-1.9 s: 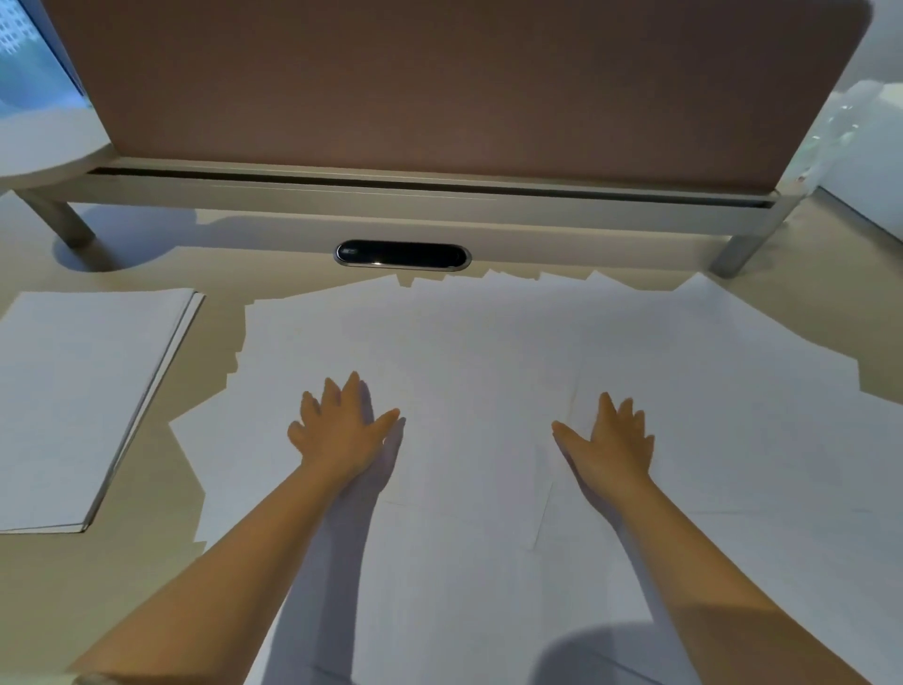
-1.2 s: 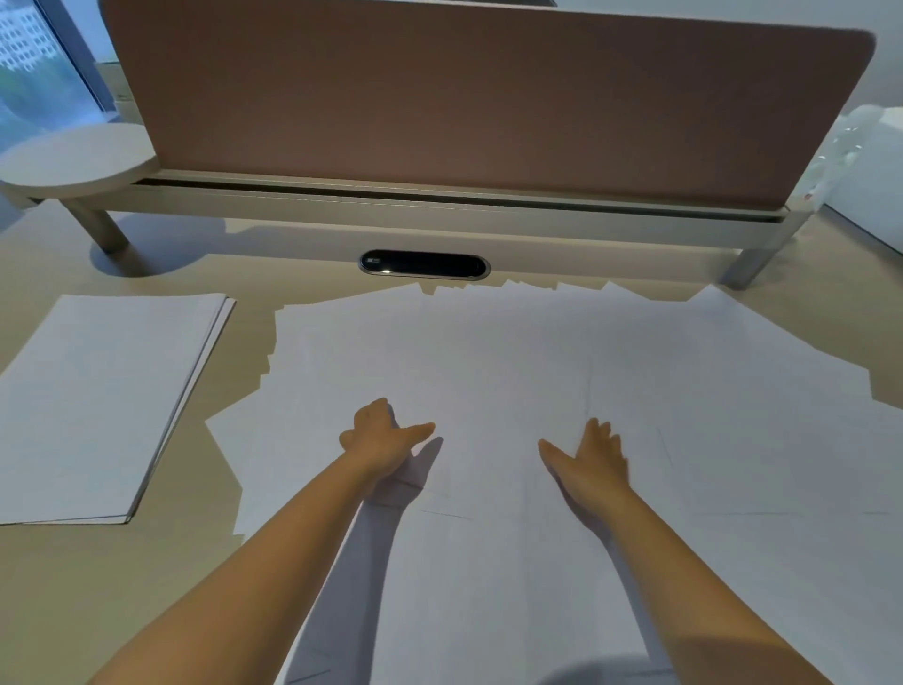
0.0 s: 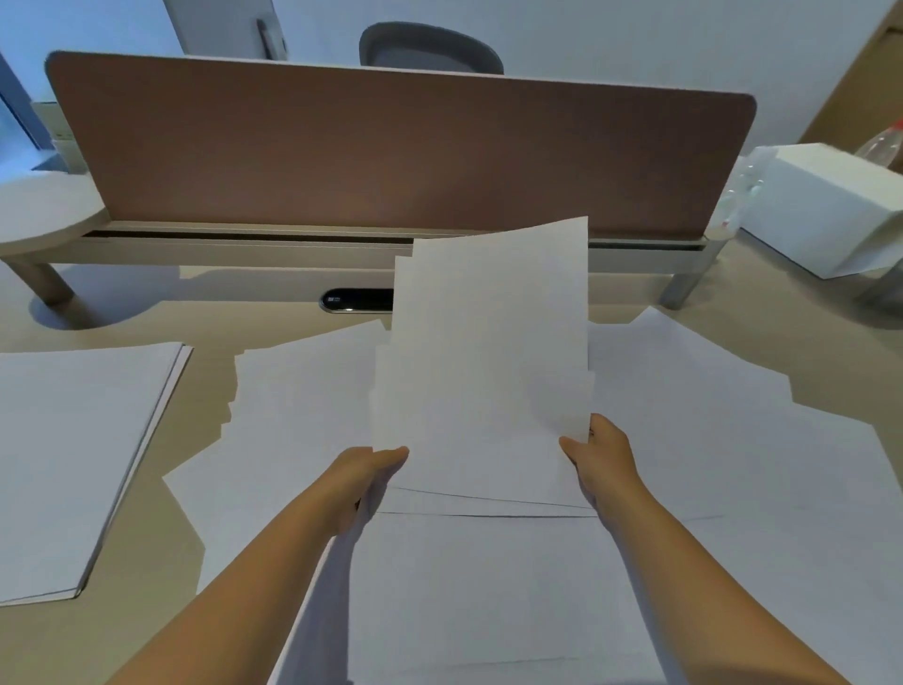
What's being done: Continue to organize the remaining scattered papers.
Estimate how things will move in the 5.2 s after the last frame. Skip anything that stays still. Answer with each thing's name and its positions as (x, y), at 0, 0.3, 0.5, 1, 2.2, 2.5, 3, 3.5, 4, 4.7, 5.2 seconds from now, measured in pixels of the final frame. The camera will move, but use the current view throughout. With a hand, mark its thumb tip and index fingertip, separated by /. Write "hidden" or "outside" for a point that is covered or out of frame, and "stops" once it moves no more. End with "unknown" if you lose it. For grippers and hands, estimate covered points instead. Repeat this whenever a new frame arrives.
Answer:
bundle of white paper sheets: (487, 374) (584, 391) (615, 410) (613, 427) (605, 427) (607, 439) (553, 426) (516, 430) (509, 442) (502, 450) (501, 420)
left hand: (405, 447)/(407, 464) (512, 438)/(511, 439) (530, 441)/(501, 426) (571, 459)/(508, 431) (552, 447)/(494, 457) (556, 473)/(529, 475) (491, 455)/(435, 441) (480, 453)/(417, 430) (470, 487)/(421, 509) (427, 509)/(424, 518) (417, 466)/(419, 479)
right hand: (563, 439)/(557, 419) (655, 442)/(651, 425) (687, 436)/(687, 418) (681, 457)/(696, 420) (665, 453)/(662, 443) (681, 472)/(684, 468) (634, 440)/(637, 414) (585, 437)/(603, 404) (582, 472)/(589, 469) (617, 451)/(626, 439) (611, 436)/(606, 434)

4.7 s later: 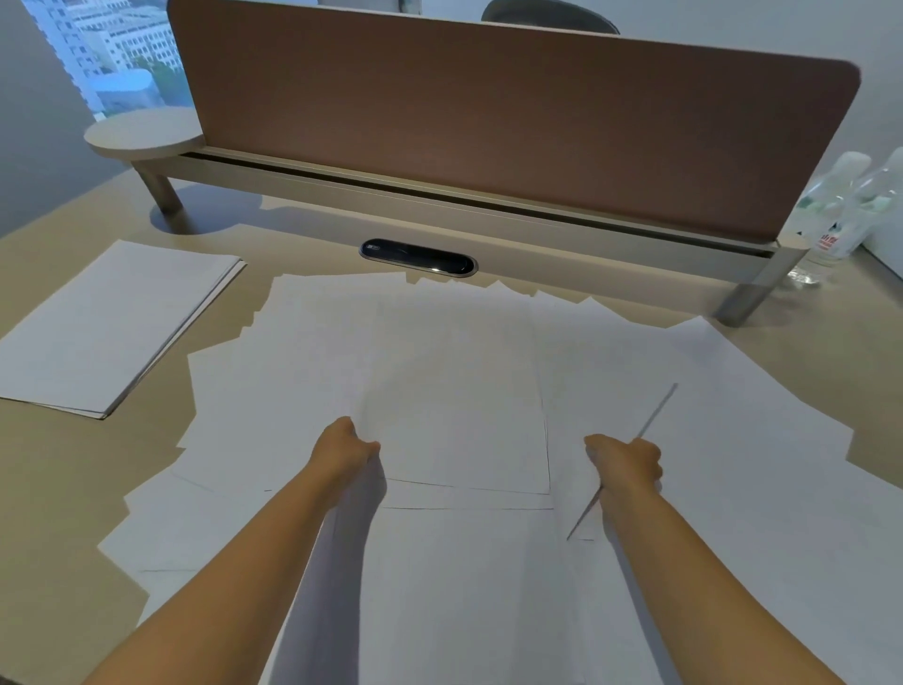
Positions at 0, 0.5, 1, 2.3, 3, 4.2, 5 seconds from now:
bundle of white paper sheets: (463, 410) (473, 380) (480, 394) (390, 205) (392, 306) (370, 313) (350, 280)
left hand: (374, 440)/(363, 444) (378, 401)/(373, 410) (419, 411)/(379, 414) (280, 255)/(274, 231) (317, 314)/(298, 281) (295, 283)/(279, 241) (309, 238)/(286, 192)
right hand: (588, 446)/(608, 441) (589, 432)/(590, 431) (556, 421)/(577, 412) (497, 256)/(506, 239) (476, 298)/(492, 278) (472, 300)/(481, 273) (452, 257)/(465, 228)

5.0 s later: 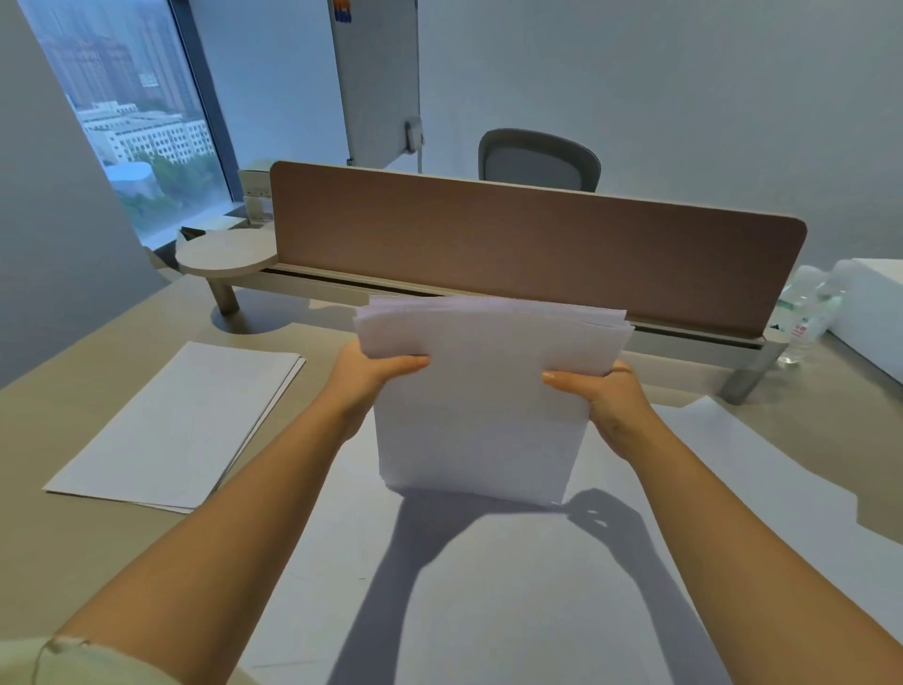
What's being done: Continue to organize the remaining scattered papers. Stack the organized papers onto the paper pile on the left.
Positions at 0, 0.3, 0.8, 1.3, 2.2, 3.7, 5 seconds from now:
bundle of white paper sheets: (484, 400) (481, 405) (484, 396) (500, 406) (414, 384) (194, 421) (194, 421)
left hand: (433, 362)/(415, 328) (440, 420)/(419, 389) (436, 402)/(424, 367) (450, 424)/(440, 400) (339, 443)/(338, 422) (273, 433)/(280, 428) (418, 503)/(405, 489)
right hand: (539, 373)/(546, 349) (529, 430)/(531, 410) (530, 415)/(538, 390) (546, 436)/(549, 419) (472, 406)/(465, 390) (404, 442)/(397, 447) (525, 516)/(562, 509)

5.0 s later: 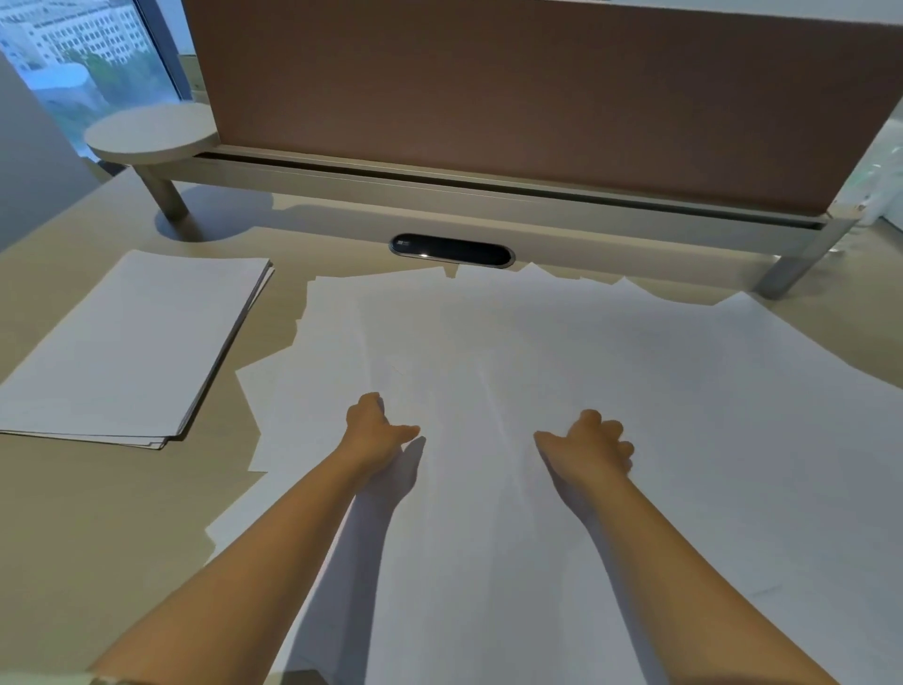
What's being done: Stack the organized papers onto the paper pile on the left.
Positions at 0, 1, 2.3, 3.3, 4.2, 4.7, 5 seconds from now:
bundle of white paper sheets: (480, 431) (474, 459) (479, 419) (466, 411) (432, 436) (467, 428) (460, 423)
left hand: (418, 423)/(401, 408) (380, 458)/(366, 472) (389, 379)/(348, 375) (401, 392)/(359, 383) (345, 408)/(331, 423) (349, 433)/(342, 434) (346, 407)/(353, 406)
right hand: (540, 432)/(581, 421) (561, 478)/(573, 467) (593, 412)/(648, 390) (524, 387)/(557, 373) (520, 438)/(514, 436) (566, 419)/(564, 417) (551, 408)/(566, 383)

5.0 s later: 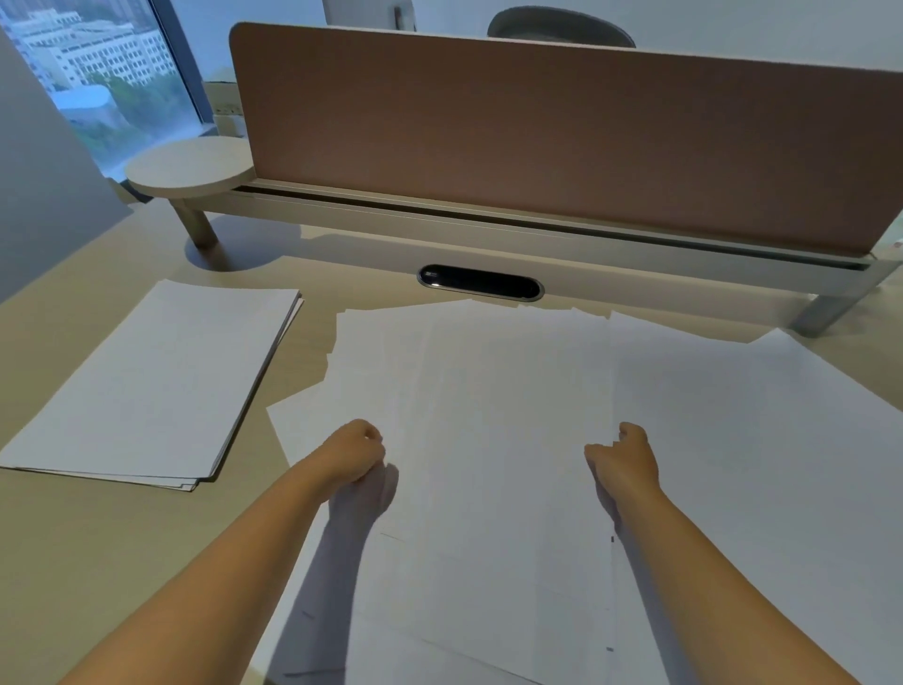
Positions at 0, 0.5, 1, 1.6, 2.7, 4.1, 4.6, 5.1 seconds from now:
bundle of white paper sheets: (497, 466) (472, 453) (471, 420) (448, 433) (465, 474) (446, 349) (480, 197) (514, 335)
left hand: (380, 448)/(386, 447) (396, 425)/(385, 439) (377, 415)/(381, 422) (363, 429)/(359, 430) (389, 458)/(385, 447) (341, 354)/(339, 326) (371, 282)/(368, 234) (422, 358)/(417, 322)
right hand: (592, 453)/(605, 425) (532, 439)/(537, 437) (539, 420)/(536, 402) (569, 465)/(596, 438) (571, 412)/(567, 435) (528, 370)/(530, 360) (593, 273)/(605, 245) (600, 353)/(610, 314)

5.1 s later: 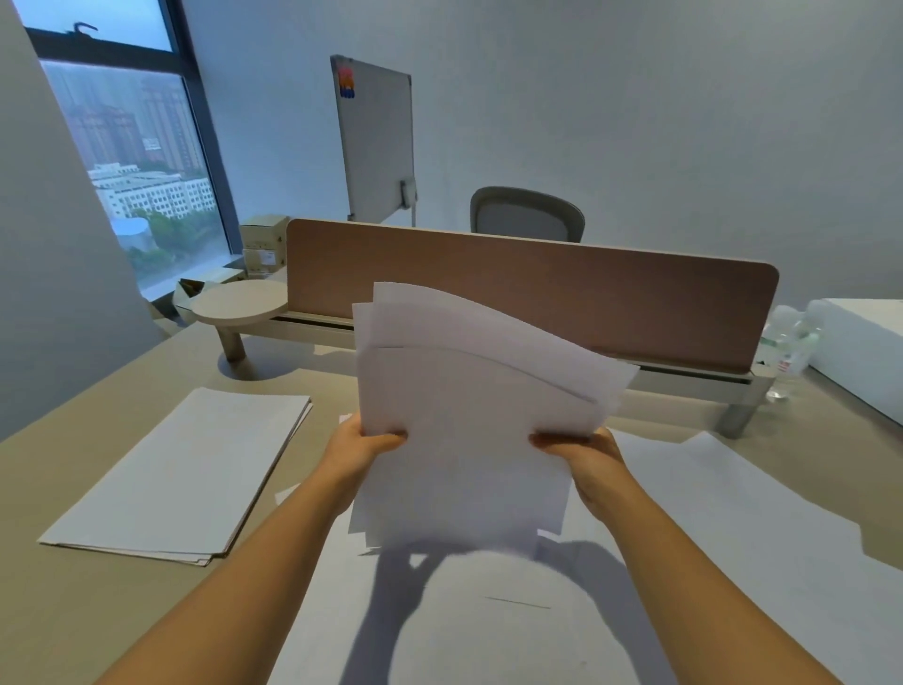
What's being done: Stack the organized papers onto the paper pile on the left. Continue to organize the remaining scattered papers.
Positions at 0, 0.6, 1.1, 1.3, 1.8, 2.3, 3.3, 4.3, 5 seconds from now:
bundle of white paper sheets: (470, 427) (470, 436) (469, 412) (468, 413) (466, 421) (463, 421) (457, 419) (206, 459) (190, 456)
left hand: (405, 442)/(403, 418) (416, 401)/(402, 370) (401, 386)/(397, 367) (405, 397)/(402, 374) (410, 426)/(399, 394) (406, 393)/(402, 372) (406, 456)/(399, 428) (138, 437)/(143, 426) (233, 427)/(236, 420)
right hand: (526, 438)/(536, 413) (529, 412)/(540, 384) (519, 403)/(529, 387) (512, 414)/(524, 400) (516, 428)/(522, 405) (513, 402)/(521, 384) (495, 463)/(503, 443) (289, 449)/(285, 435) (339, 440)/(333, 441)

